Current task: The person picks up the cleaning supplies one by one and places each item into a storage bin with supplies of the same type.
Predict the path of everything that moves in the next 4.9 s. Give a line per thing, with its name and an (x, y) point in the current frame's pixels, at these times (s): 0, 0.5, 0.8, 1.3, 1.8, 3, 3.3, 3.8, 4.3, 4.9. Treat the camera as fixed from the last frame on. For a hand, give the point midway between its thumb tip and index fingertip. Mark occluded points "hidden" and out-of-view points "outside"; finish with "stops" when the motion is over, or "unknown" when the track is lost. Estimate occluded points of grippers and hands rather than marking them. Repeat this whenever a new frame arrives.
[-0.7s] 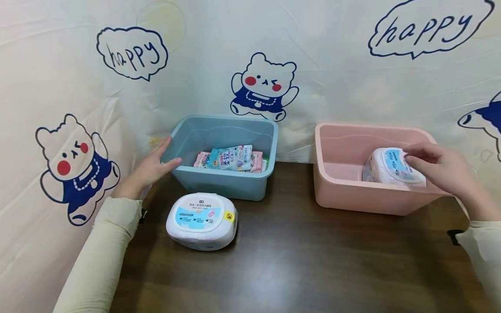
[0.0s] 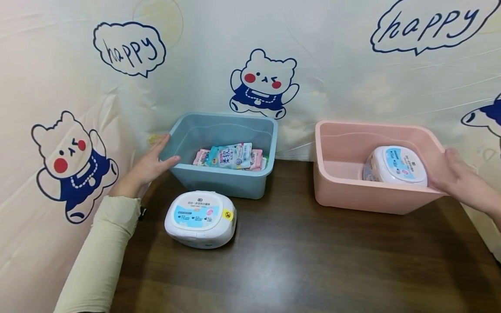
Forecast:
white oval laundry pod tub with blue label: (200, 219) (200, 219) (200, 219) (205, 224) (224, 226) (283, 215) (295, 207) (320, 176) (342, 162) (359, 140)

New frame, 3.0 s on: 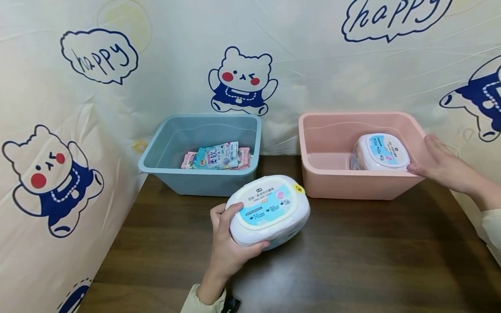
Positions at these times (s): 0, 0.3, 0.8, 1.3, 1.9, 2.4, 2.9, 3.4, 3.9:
white oval laundry pod tub with blue label: (268, 211) (278, 203) (299, 171) (322, 155) (338, 132) (343, 131) (340, 143) (339, 151) (341, 152)
left hand: (248, 223) (256, 212) (274, 179) (308, 162) (331, 136) (340, 131) (341, 136) (340, 146) (334, 158)

